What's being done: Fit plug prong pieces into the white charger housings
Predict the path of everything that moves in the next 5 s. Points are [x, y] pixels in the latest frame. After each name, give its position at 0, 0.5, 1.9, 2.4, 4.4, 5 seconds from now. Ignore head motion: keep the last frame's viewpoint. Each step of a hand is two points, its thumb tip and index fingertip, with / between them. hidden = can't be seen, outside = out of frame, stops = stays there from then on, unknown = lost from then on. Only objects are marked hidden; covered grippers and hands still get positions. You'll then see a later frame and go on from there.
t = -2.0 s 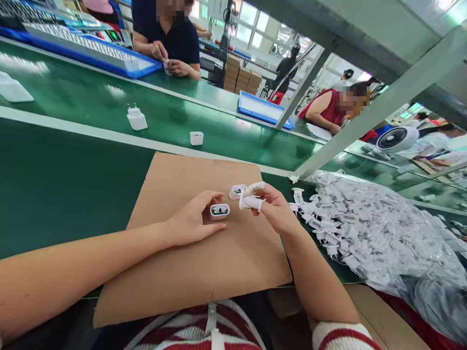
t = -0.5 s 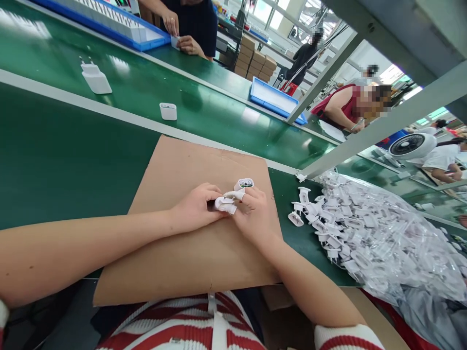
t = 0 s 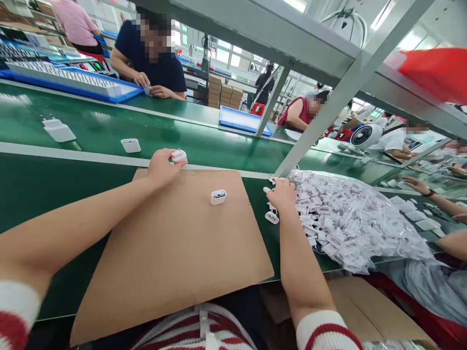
white charger housing: [177, 157] [171, 147] [171, 147] [171, 147] hidden hidden
white plug prong piece: [179, 154] [170, 139] [170, 139] [170, 139] hidden hidden
white charger housing: [131, 145] [131, 145] [204, 219] [200, 221] hidden [152, 146]
white plug prong piece: hidden [269, 184] [227, 212] [219, 219] hidden [148, 138]
white charger housing: hidden hidden [239, 170] [239, 170] hidden [250, 216]
left hand: [188, 160]/[182, 160] [169, 136]/[161, 141] [211, 229]/[214, 223] [211, 229]/[214, 226] unknown
right hand: [271, 188]/[275, 182] [270, 188]/[269, 186] [218, 210]/[217, 199] [219, 219]/[212, 216] [244, 196]/[245, 190] [254, 186]/[251, 183]

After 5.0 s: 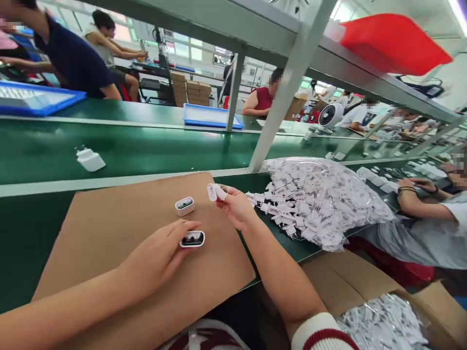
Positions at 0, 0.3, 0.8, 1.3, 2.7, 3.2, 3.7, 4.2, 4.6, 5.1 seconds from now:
white charger housing: [192, 239] [174, 238] [155, 241] [150, 245] [139, 165] [89, 175] stops
white plug prong piece: [213, 192] [206, 215] [182, 233] [175, 236] hidden [84, 167] stops
white charger housing: [185, 205] [185, 205] [185, 205] [185, 205] [185, 205] [185, 216] [183, 225] [182, 225] [167, 183] [138, 162]
white plug prong piece: hidden hidden hidden hidden [215, 214] [204, 218] [164, 227] [175, 222] [164, 176] [124, 163]
left hand: [192, 240]/[201, 227] [195, 243]/[195, 230] [194, 243]/[195, 239] [195, 244]/[195, 242] [161, 170]/[145, 156] [190, 223]/[189, 214] [194, 233]/[194, 230] [193, 232]/[190, 232] [177, 190]/[174, 187] [161, 167]/[150, 153]
right hand: [216, 190]/[216, 186] [203, 212]/[204, 205] [202, 231]/[190, 229] [198, 234]/[190, 239] [216, 209]/[221, 208] [217, 217]/[212, 216] [198, 221]/[186, 216] [202, 221]/[188, 222] [195, 209]/[202, 197] [190, 211]/[194, 205]

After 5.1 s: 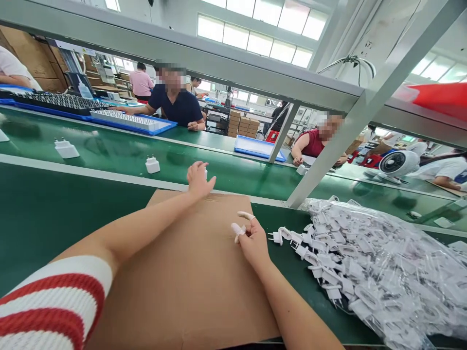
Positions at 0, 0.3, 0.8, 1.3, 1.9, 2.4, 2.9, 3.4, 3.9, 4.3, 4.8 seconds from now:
white charger housing: [204, 174] [184, 171] [184, 171] [184, 171] hidden hidden hidden hidden hidden hidden hidden
white plug prong piece: [198, 173] [185, 164] [185, 164] [185, 164] hidden hidden hidden hidden hidden hidden hidden
clear plastic bag of prong pieces: [387, 258] [387, 258] [387, 258] [387, 258] [387, 258] [383, 250] [379, 246] [374, 242] [376, 244] [383, 252] [383, 252]
left hand: [217, 181]/[211, 169] [239, 231]/[246, 221] [240, 231]/[245, 224] [237, 217]/[238, 207] [238, 220]/[239, 216] [239, 218]/[238, 217] [239, 221]/[239, 219] [238, 222]/[238, 222] [237, 222]/[238, 222] [238, 224]/[238, 224] [238, 227]/[238, 227]
right hand: [234, 224]/[236, 220] [241, 217]/[233, 229] [243, 218]/[239, 232] [254, 219]/[252, 216] [368, 277]/[349, 270] [381, 303]/[389, 288] unknown

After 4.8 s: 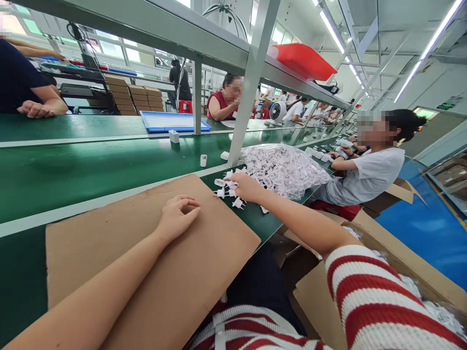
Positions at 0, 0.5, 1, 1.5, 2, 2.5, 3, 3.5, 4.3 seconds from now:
white charger housing: [204, 160] [204, 160] [204, 160] [194, 164] [188, 213] [176, 226] [171, 230] [173, 228] [129, 179]
white plug prong piece: [230, 184] [202, 195] [200, 206] [215, 185] [202, 194] [169, 220] [167, 225] [174, 221] [126, 174]
left hand: [200, 208]/[199, 208] [184, 204]/[188, 199] [184, 178]/[179, 170] [187, 169]/[180, 167] [193, 226]/[184, 212] [194, 229]/[192, 225] [194, 229]/[192, 230] [194, 229]/[192, 230] [135, 182]/[123, 183]
right hand: [235, 188]/[226, 182] [201, 202]/[189, 198] [190, 216]/[184, 213] [198, 197]/[195, 191] [197, 202]/[199, 197] [194, 217]/[189, 210] [195, 220]/[185, 221] [198, 220]/[196, 225] [226, 189]/[222, 183]

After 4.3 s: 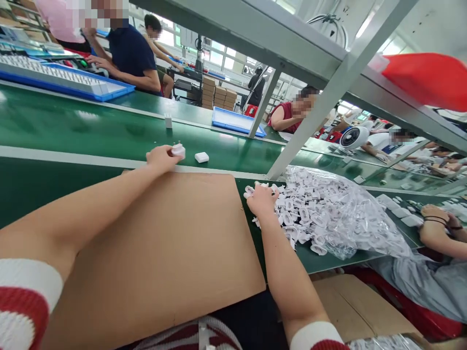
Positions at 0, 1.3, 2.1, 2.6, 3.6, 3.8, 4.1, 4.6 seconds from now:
white charger housing: [178, 154] [48, 142] stops
white plug prong piece: [178, 149] [43, 133] stops
white charger housing: [201, 157] [199, 192] [189, 204] [181, 205] [177, 206] [179, 206] [186, 199] [173, 151]
white plug prong piece: hidden [227, 199] [182, 192] [182, 200] [178, 201] [178, 201] [181, 194] [172, 145]
left hand: [184, 158]/[176, 155] [207, 200]/[194, 187] [210, 217]/[210, 209] [211, 217]/[205, 217] [210, 218]/[203, 217] [211, 218]/[205, 216] [208, 209]/[206, 203] [185, 159]/[180, 154]
right hand: [254, 196]/[253, 189] [221, 206]/[223, 188] [216, 199]/[215, 192] [216, 209]/[204, 204] [214, 209]/[205, 206] [213, 209]/[206, 207] [211, 205]/[216, 184] [252, 201]/[253, 195]

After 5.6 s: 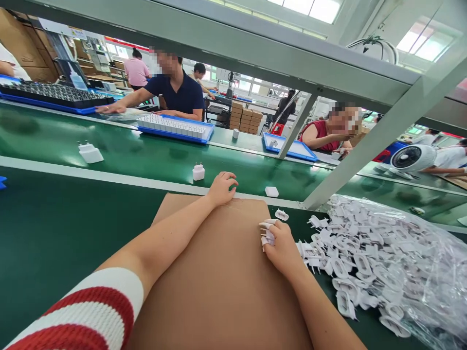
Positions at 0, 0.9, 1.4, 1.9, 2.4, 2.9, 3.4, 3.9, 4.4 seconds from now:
white charger housing: [271, 192] [271, 192] [268, 179] [248, 217] [242, 235] [243, 239] stops
white plug prong piece: [269, 236] [248, 233] [258, 225] [269, 217] [256, 230] [254, 236] [249, 236] stops
right hand: [267, 240]/[259, 226] [246, 235]/[245, 229] [251, 234]/[245, 237] [265, 219]/[263, 212] [254, 230]/[255, 220] [254, 237]/[256, 227] [250, 240]/[250, 226] [248, 241]/[241, 233] [252, 242]/[242, 234]

